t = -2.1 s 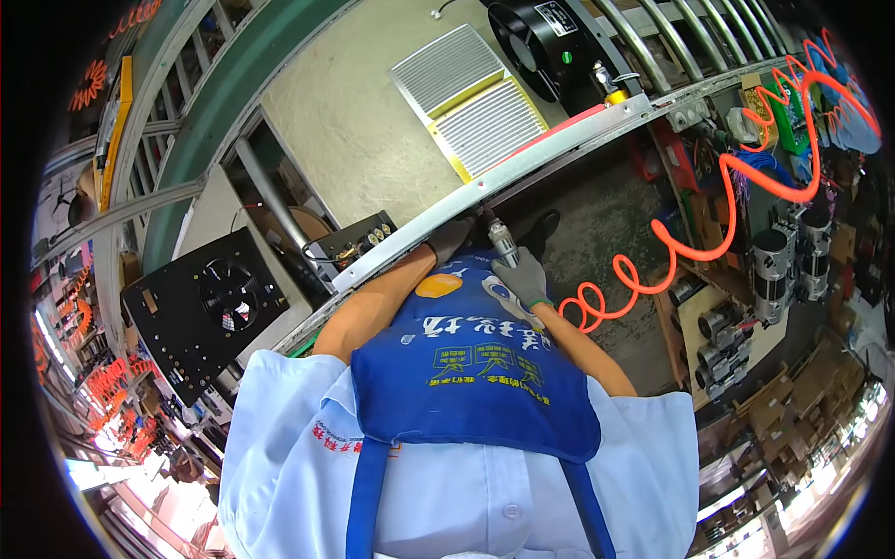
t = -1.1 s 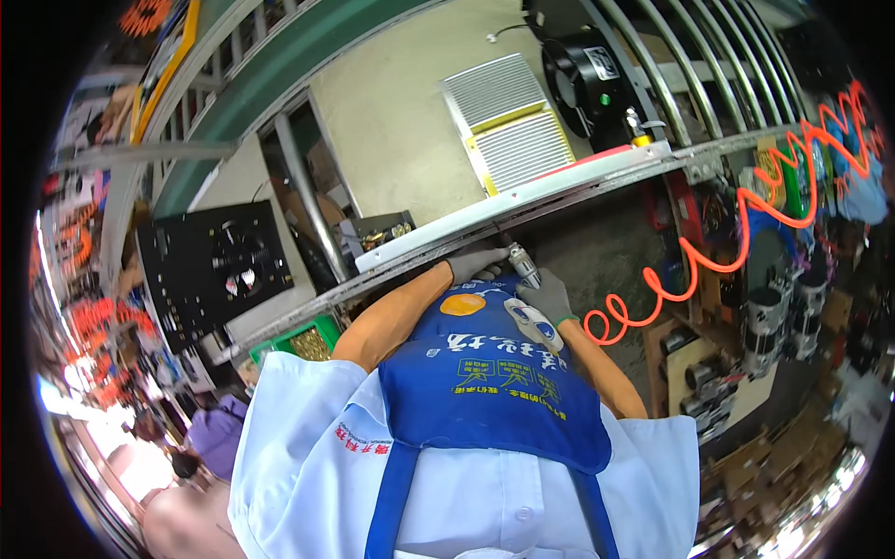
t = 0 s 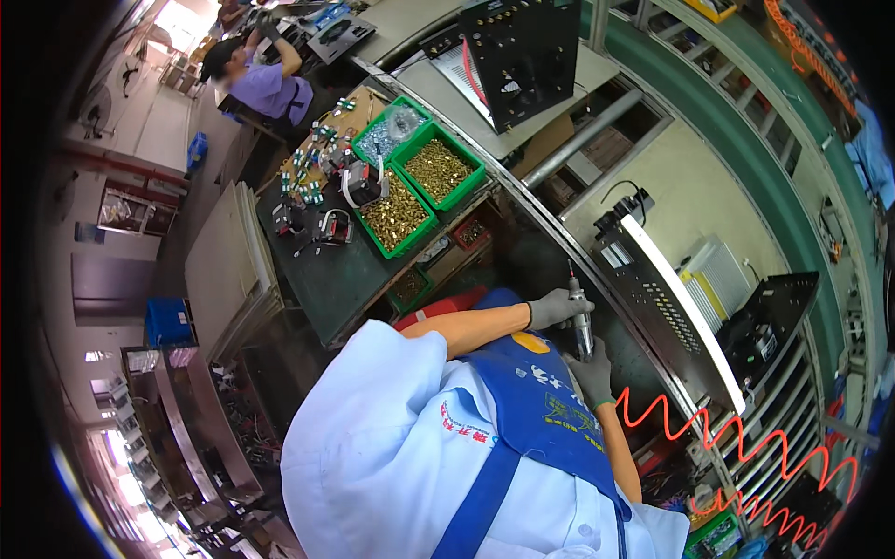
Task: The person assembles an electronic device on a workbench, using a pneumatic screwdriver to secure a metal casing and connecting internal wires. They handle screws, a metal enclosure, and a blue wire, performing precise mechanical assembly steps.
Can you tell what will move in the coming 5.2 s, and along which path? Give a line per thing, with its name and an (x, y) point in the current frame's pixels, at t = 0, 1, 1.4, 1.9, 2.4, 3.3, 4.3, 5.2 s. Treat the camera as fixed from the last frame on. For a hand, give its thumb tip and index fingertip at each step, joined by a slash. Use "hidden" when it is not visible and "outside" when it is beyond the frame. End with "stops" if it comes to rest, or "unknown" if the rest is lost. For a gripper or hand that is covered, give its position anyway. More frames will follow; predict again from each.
silver pneumatic screwdriver: (582, 327) (558, 295) (547, 275) (540, 271) (526, 254) (527, 265) (551, 280) (541, 280)
small brass screw: hidden hidden hidden (511, 220) (498, 204) (511, 209) (533, 222) (539, 223)
left hand: (592, 306)/(581, 316) (419, 202)/(415, 198) (501, 213)/(505, 212) (506, 209)/(515, 219) (496, 208)/(500, 221) (366, 176)/(376, 156) (359, 184)/(367, 166) (381, 180)/(377, 172)
right hand: (567, 354)/(589, 339) (548, 319)/(563, 319) (539, 304)/(556, 298) (535, 300)/(550, 288) (520, 284)/(536, 275) (516, 290)/(532, 287) (542, 306)/(556, 302) (525, 300)/(540, 303)

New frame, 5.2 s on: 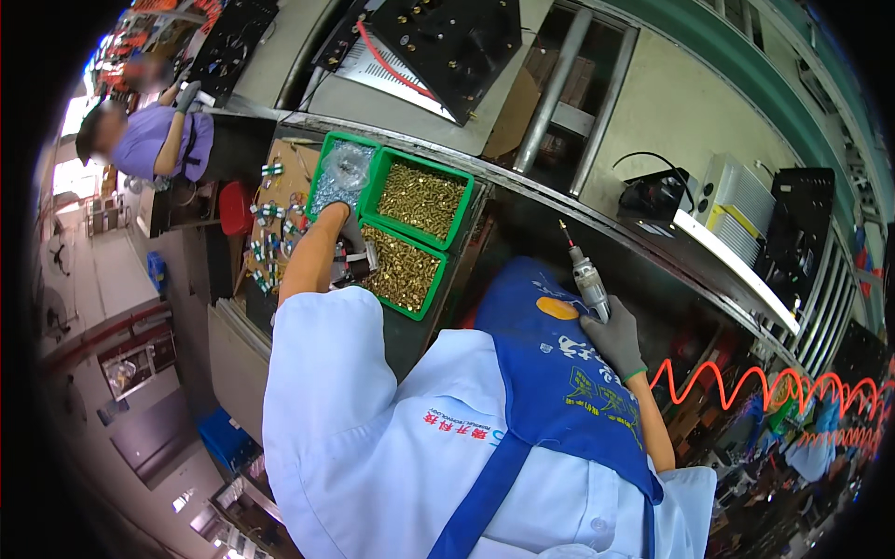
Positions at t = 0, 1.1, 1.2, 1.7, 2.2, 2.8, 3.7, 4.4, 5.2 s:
silver pneumatic screwdriver: (590, 286) (649, 300) (657, 304) (663, 308) (655, 316) (649, 319) (644, 322) (643, 313) (646, 304)
small black motor with wires: (358, 257) (438, 296) (490, 281) (591, 131) (682, 189) (668, 221) (667, 250) (661, 244) (671, 213)
small brass screw: (562, 224) (645, 249) (660, 252) hidden hidden hidden hidden hidden hidden
left hand: (357, 234)/(346, 225) (435, 303)/(410, 257) (474, 290)/(453, 244) (582, 132)/(607, 98) (674, 183)/(698, 191) (660, 205)/(680, 219) (667, 233)/(679, 245) (671, 236)/(682, 246) (680, 232)/(699, 244)
right hand: (586, 317)/(598, 309) (643, 330)/(648, 322) (646, 331)/(652, 325) (649, 327)/(649, 330) (643, 327)/(647, 334) (639, 323)/(642, 331) (634, 321)/(637, 330) (634, 318)/(638, 327) (634, 314)/(636, 320)

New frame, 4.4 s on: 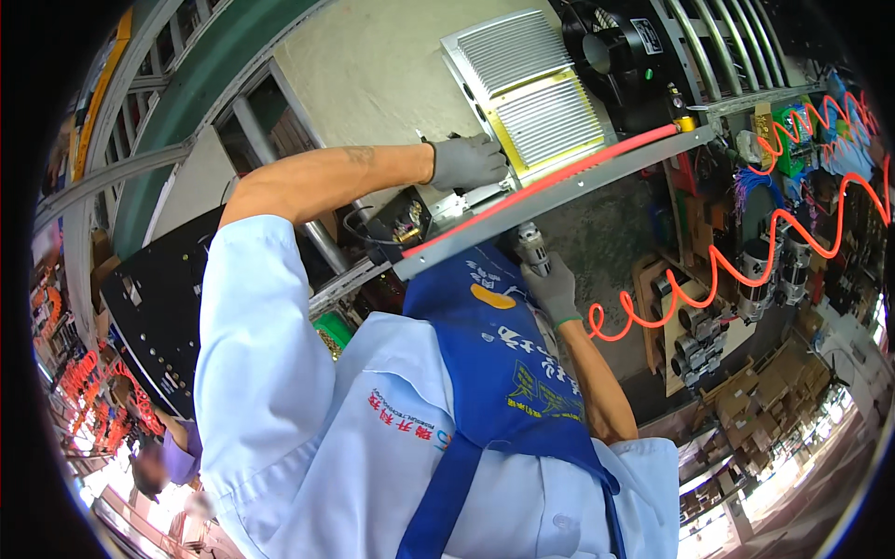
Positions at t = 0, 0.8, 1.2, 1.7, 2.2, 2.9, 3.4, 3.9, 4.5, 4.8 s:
silver pneumatic screwdriver: (533, 250) (525, 245) (528, 257) (528, 267) (502, 252) (533, 253) (539, 257) (521, 280) (514, 280) (497, 257)
small black motor with wires: (480, 190) (464, 177) (454, 169) stops
left hand: (477, 176)/(496, 170) (472, 175)/(502, 160) (287, 295)/(275, 285) (347, 377)/(333, 379) (349, 376)/(338, 377) (345, 390)/(344, 385) (338, 390)/(337, 387) (437, 257)/(449, 251) (460, 220)/(472, 231) (418, 233)/(430, 234)
right hand: (526, 267)/(541, 262) (519, 268)/(532, 261) (530, 285)/(539, 275) (532, 291)/(542, 275) (513, 277)/(523, 261) (540, 280)/(550, 264) (544, 282)/(554, 267) (529, 312)/(537, 289) (518, 314)/(526, 297) (497, 288)/(510, 275)

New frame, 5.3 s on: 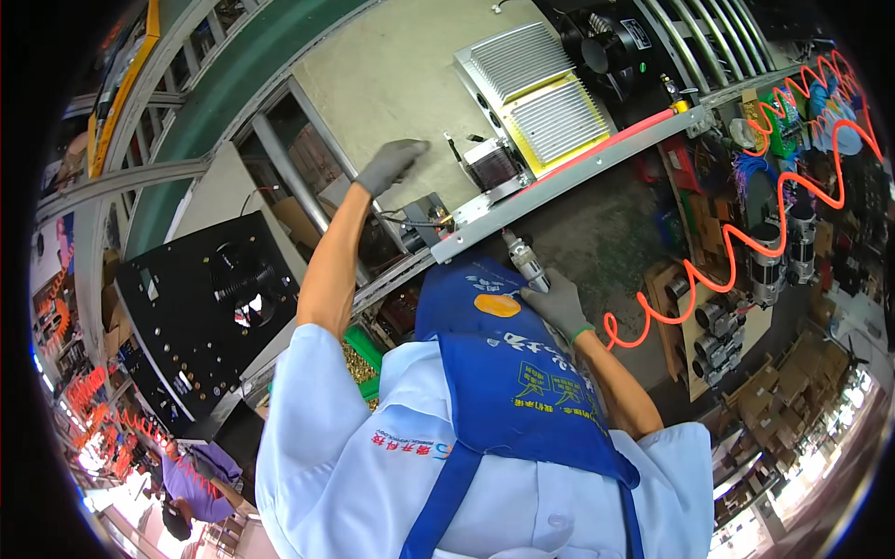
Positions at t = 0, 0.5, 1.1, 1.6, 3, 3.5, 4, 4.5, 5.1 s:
left hand: (426, 144)/(428, 154) (479, 160)/(490, 168) (483, 157)/(476, 175) (479, 159)/(475, 176) (491, 225)/(497, 233) (336, 207)/(345, 214) (441, 160)/(438, 171) (447, 161)/(450, 171) (355, 218)/(361, 209)
right hand: (525, 290)/(538, 282) (521, 298)/(533, 288) (518, 293)/(530, 286) (512, 289)/(529, 281) (534, 306)/(542, 294) (511, 283)/(524, 277) (509, 286)/(522, 280) (510, 281)/(521, 272) (518, 293)/(529, 282)

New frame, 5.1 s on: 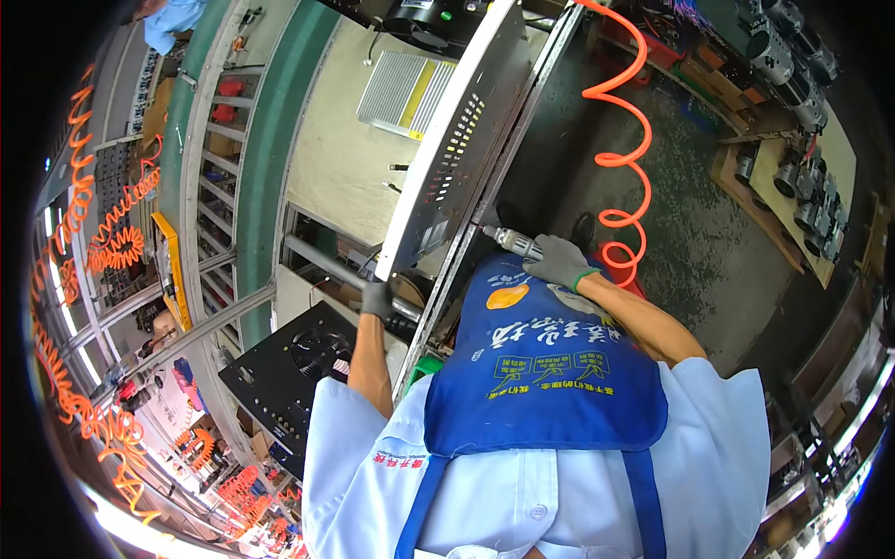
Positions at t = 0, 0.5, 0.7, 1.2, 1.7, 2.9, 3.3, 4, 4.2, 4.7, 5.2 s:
silver pneumatic screwdriver: (519, 245) (546, 244) (544, 234) (522, 204) (517, 200) (512, 206) (513, 205) (500, 236) stops
left hand: (391, 275)/(394, 265) (475, 212)/(485, 220) (476, 200)/(485, 206) (481, 183)/(488, 182) (485, 184)/(490, 186) (478, 177)/(482, 189) (478, 175)/(482, 183) (464, 211)/(469, 212) (463, 217)/(466, 217) (459, 216)/(468, 219) (467, 220)/(474, 221)
right hand: (528, 268)/(541, 251) (556, 264)/(566, 247) (555, 256)/(566, 240) (537, 230)/(551, 220) (532, 225)/(544, 215) (528, 230)/(543, 215) (526, 226)/(541, 214) (515, 257)/(529, 240) (514, 260)/(528, 242) stops

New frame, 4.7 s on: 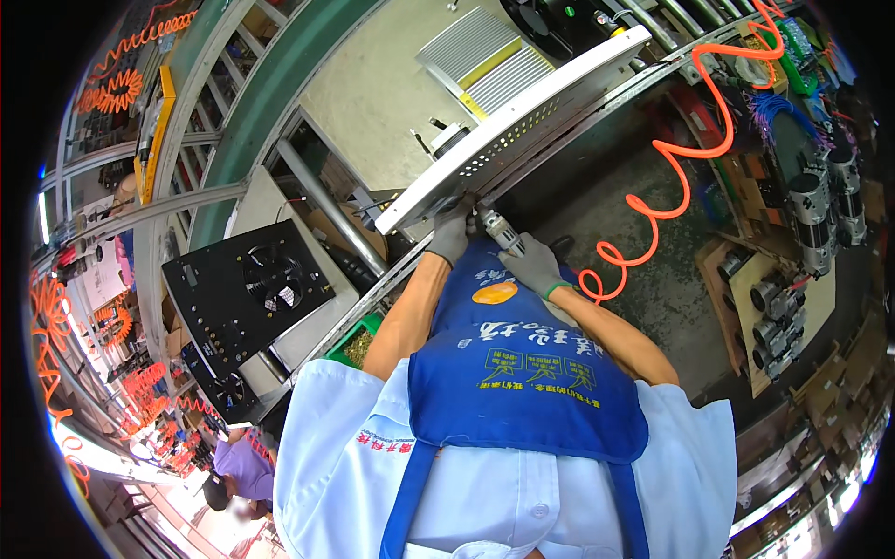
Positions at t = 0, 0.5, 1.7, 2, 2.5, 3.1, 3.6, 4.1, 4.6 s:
silver pneumatic screwdriver: (502, 232) (505, 236) (503, 234) (524, 237) (644, 194) (689, 88) (702, 85) stops
left hand: (472, 194)/(479, 200) (477, 201)/(483, 205) (478, 197)/(481, 200) (475, 212)/(480, 213) (472, 216)/(477, 216) (506, 188)/(507, 182) (588, 126)/(589, 136) (623, 84)/(607, 63) (655, 55)/(650, 58)
right hand: (502, 257)/(519, 247) (501, 261)/(519, 251) (500, 257)/(518, 250) (525, 265)/(541, 257) (649, 218)/(661, 214) (695, 99)/(695, 102) (714, 140)/(711, 145) (742, 117)/(740, 119) (730, 137)/(725, 141)

